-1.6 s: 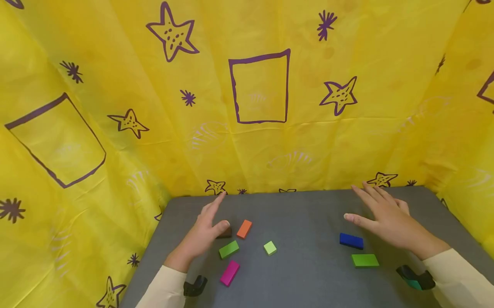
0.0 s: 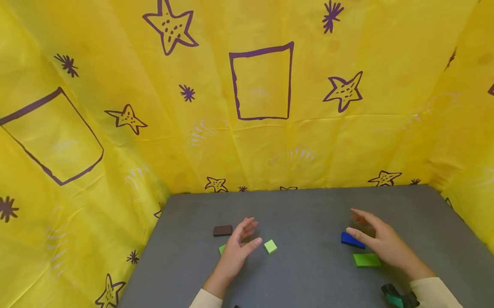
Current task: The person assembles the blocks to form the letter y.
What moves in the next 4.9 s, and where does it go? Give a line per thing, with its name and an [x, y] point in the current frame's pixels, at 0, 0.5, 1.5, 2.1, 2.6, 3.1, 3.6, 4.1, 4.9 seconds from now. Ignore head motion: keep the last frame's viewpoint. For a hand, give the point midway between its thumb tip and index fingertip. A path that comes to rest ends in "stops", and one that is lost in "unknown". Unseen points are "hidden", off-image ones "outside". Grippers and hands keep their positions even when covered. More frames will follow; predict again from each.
small light green square block: [271, 246] [271, 246] [270, 247] [271, 245] [268, 242] [269, 242] [272, 243] [277, 242] [279, 238]
blue rectangular block: [353, 240] [353, 240] [353, 238] [352, 237] [352, 235] [348, 233] [340, 234] [326, 235] [301, 235]
left hand: [254, 230] [272, 241] [272, 248] [271, 247] [268, 244] [271, 246] [273, 246] [278, 245] [280, 241]
right hand: [349, 220] [345, 230] [348, 241] [348, 239] [348, 238] [344, 236] [336, 237] [321, 238] [295, 237]

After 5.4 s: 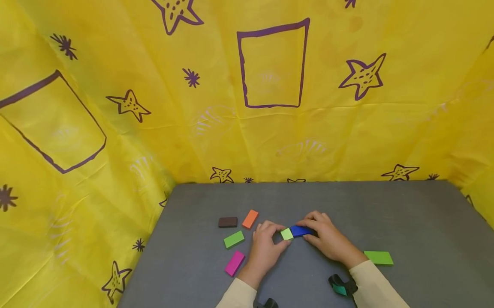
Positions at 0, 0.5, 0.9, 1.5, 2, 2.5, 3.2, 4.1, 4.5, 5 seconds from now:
left hand: [287, 238] [289, 240] [290, 240] [291, 243] [292, 243] [291, 244] [296, 244] [304, 257] stops
right hand: [298, 232] [298, 231] [298, 230] [298, 229] [298, 229] [299, 228] [311, 221] [357, 222] [371, 229] [369, 246]

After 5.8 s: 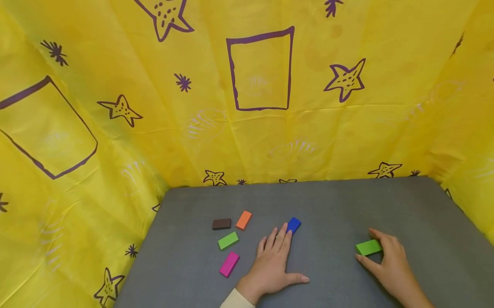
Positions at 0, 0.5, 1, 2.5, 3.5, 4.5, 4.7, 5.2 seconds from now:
green rectangular block: [369, 247] [370, 245] [372, 244] [365, 240] [339, 228] [318, 215] [316, 213] [309, 212]
right hand: [363, 244] [367, 244] [371, 244] [366, 242] [338, 229] [318, 215] [316, 213] [310, 212]

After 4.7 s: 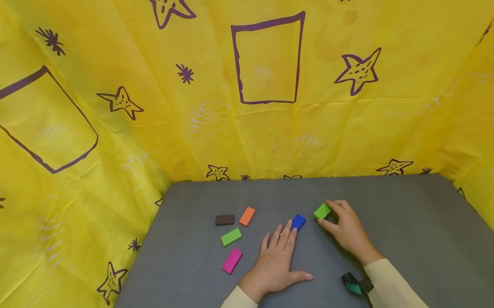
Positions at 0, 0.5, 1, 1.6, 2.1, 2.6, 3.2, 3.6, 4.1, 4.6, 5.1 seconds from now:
green rectangular block: [322, 211] [315, 210] stops
right hand: [322, 212] [315, 210] [315, 209] [314, 208] [313, 210] [314, 211] [313, 211] [313, 212] [307, 225] [301, 245] [293, 256]

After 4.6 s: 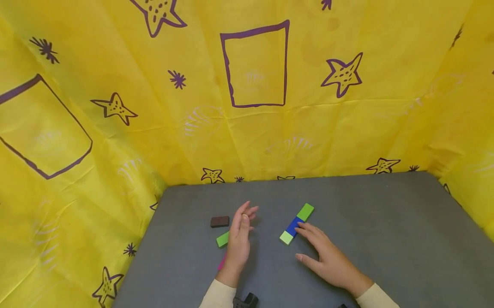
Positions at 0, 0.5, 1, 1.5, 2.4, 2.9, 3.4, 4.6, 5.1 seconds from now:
dark brown rectangular block: [220, 222] [220, 222] [220, 222] [220, 222] [219, 221] [223, 220] [220, 217] [221, 215] [232, 214]
left hand: [245, 211] [213, 203] [194, 205] [213, 214] [218, 221] [220, 221] [217, 218] [218, 217] [230, 216]
right hand: [293, 243] [286, 254] stops

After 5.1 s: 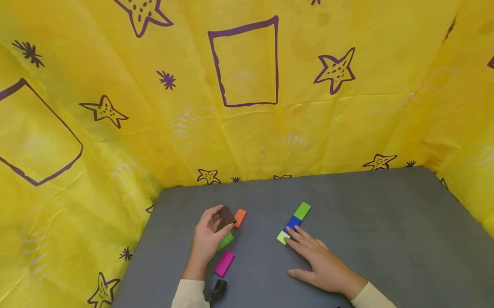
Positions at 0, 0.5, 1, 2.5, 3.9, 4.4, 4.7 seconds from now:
dark brown rectangular block: [227, 216] [244, 218] [258, 218] [275, 220] stops
left hand: [225, 217] [242, 220] [256, 219] [271, 220] [270, 218] [266, 215] [262, 211]

